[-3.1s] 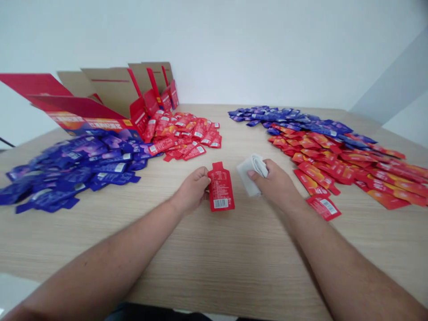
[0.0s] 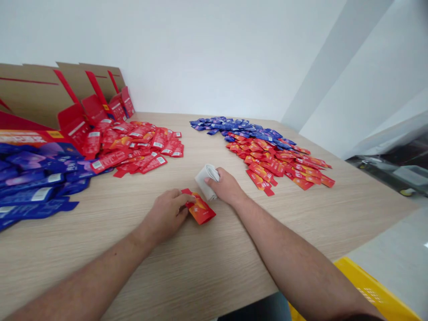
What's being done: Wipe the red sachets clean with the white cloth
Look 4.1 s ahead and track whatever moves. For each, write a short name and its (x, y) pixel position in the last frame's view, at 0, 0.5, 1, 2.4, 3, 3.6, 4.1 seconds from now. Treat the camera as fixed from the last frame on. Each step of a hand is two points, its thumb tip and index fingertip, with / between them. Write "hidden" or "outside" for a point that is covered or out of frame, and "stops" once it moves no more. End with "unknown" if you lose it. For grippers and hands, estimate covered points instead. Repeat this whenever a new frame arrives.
folded white cloth: (207, 182) (199, 191) (194, 188) (193, 207) (197, 204) (197, 198) (198, 196)
red sachet: (199, 208) (192, 212) (195, 215) (180, 210) (182, 197) stops
left hand: (186, 207)/(195, 201) (188, 203)/(192, 200) (190, 204)/(187, 188) (183, 188)/(182, 194) stops
right hand: (207, 179)/(211, 178) (196, 190)/(203, 187) (193, 182)/(194, 180) (191, 203)/(196, 200) (196, 201)/(201, 200) (195, 200)/(200, 199) (196, 196)/(202, 195)

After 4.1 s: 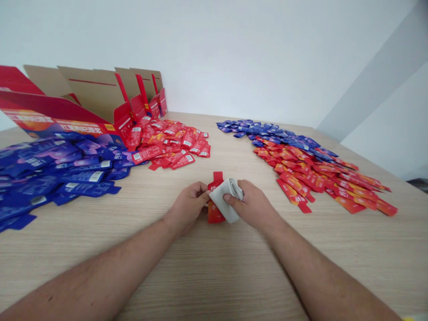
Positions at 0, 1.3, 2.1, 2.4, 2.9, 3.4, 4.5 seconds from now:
folded white cloth: (226, 199) (232, 193) (227, 201) (222, 207) (228, 194) (224, 202) (228, 198)
red sachet: (215, 198) (218, 211) (217, 213) (212, 205) (213, 204) (206, 202) (217, 204)
left hand: (216, 191)/(210, 196) (219, 203)/(212, 205) (218, 204)/(210, 203) (214, 198)/(206, 197) (213, 196)/(205, 197) (218, 194)/(212, 193) (216, 195)/(208, 196)
right hand: (225, 199)/(230, 199) (231, 192)/(236, 191) (225, 200)/(228, 194) (218, 210)/(224, 204) (227, 195)/(235, 192) (221, 202)/(220, 194) (223, 203)/(232, 200)

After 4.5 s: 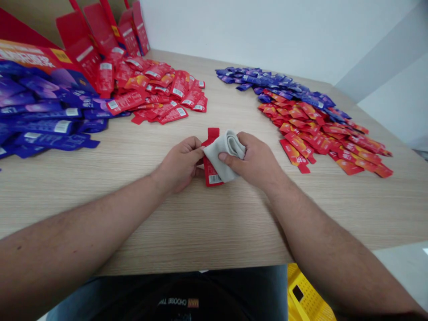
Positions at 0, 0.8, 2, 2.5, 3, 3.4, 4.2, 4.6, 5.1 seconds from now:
folded white cloth: (224, 155) (224, 158) (227, 154) (224, 158) (221, 154) (217, 159) (210, 162) stops
red sachet: (212, 160) (210, 152) (167, 113) hidden hidden hidden hidden hidden hidden
bunch of red sachets: hidden hidden hidden hidden hidden (323, 144) (298, 147) (295, 147) (287, 149)
left hand: (210, 151)/(201, 152) (206, 149)/(199, 150) (162, 99)/(156, 102) (113, 11)/(109, 11) (162, 127)/(160, 125) (223, 158)/(217, 134) (213, 153)/(209, 146) stops
right hand: (219, 160)/(228, 157) (218, 168)/(226, 162) (226, 150)/(230, 152) (223, 154)/(226, 156) (221, 152)/(226, 151) (212, 160)/(217, 155) (306, 137)/(316, 132) (297, 133)/(314, 128) (284, 141)/(297, 132)

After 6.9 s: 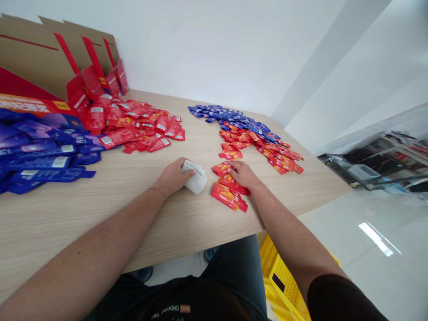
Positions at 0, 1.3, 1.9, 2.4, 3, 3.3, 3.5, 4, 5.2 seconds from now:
folded white cloth: (195, 177) (195, 177) (188, 167) (198, 180) (240, 226) (227, 235) (225, 227) (237, 228) (197, 239)
red sachet: hidden hidden (213, 177) (220, 180) (218, 179) (217, 178) (214, 178) (193, 207) (184, 238)
left hand: (195, 170)/(191, 166) (195, 171)/(193, 168) (186, 161)/(182, 159) (195, 169)/(193, 167) (214, 181)/(214, 176) (214, 186)/(213, 180) (208, 182)/(208, 180) (190, 198)/(186, 205) (181, 224)/(180, 229)
right hand: (228, 170)/(227, 162) (221, 157)/(222, 152) (226, 163)/(224, 160) (242, 179)/(243, 162) (236, 223)/(232, 213) (226, 235)/(224, 227) (223, 225)/(220, 217) (235, 219)/(226, 208) (189, 244)/(196, 238)

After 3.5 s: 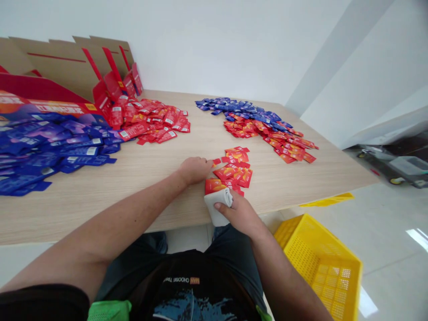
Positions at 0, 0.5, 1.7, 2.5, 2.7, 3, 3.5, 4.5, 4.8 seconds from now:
folded white cloth: (219, 206) (227, 205) (188, 210) (194, 205) (196, 193) (182, 227) (211, 211) (194, 214) (187, 226)
red sachet: (215, 165) (190, 187) (178, 209) (183, 227) (186, 226) (179, 205) (187, 208) (187, 204) (187, 196)
left hand: (208, 169)/(209, 168) (185, 179)/(183, 185) (175, 197)/(175, 202) (184, 204)/(191, 199) (184, 207)/(192, 199) (175, 201)/(180, 197) (180, 195)/(180, 200) (187, 204)/(182, 209) (183, 198)/(177, 205)
right hand: (216, 204)/(215, 198) (224, 197)/(219, 189) (180, 213)/(188, 210) (190, 199)/(197, 196) (190, 189)/(199, 189) (178, 224)/(187, 220) (209, 198)/(201, 198) (190, 205)/(198, 202) (187, 221)/(196, 217)

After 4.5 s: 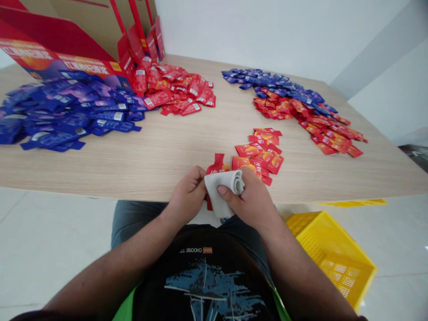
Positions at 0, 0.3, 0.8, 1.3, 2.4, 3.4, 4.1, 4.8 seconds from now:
folded white cloth: (223, 192) (215, 202) (265, 169) (285, 133) (275, 118) (235, 131) (257, 114) (238, 128)
red sachet: (214, 180) (215, 172) (207, 150) (186, 91) hidden hidden hidden hidden
red sachet: (247, 151) (247, 151) (247, 151) (247, 151) (239, 164) (225, 134) (229, 131) (222, 132)
left hand: (215, 181)/(209, 185) (212, 173)/(205, 179) (201, 144)/(198, 150) (183, 89)/(184, 90) (245, 154)/(243, 157) (228, 126)/(220, 130) (225, 125)/(221, 126) (219, 120)/(223, 123)
right hand: (220, 182)/(227, 180) (215, 197)/(223, 195) (261, 163)/(264, 163) (281, 127)/(286, 133) (274, 114)/(276, 114) (231, 130)/(238, 131) (254, 107)/(252, 109) (234, 123)/(239, 126)

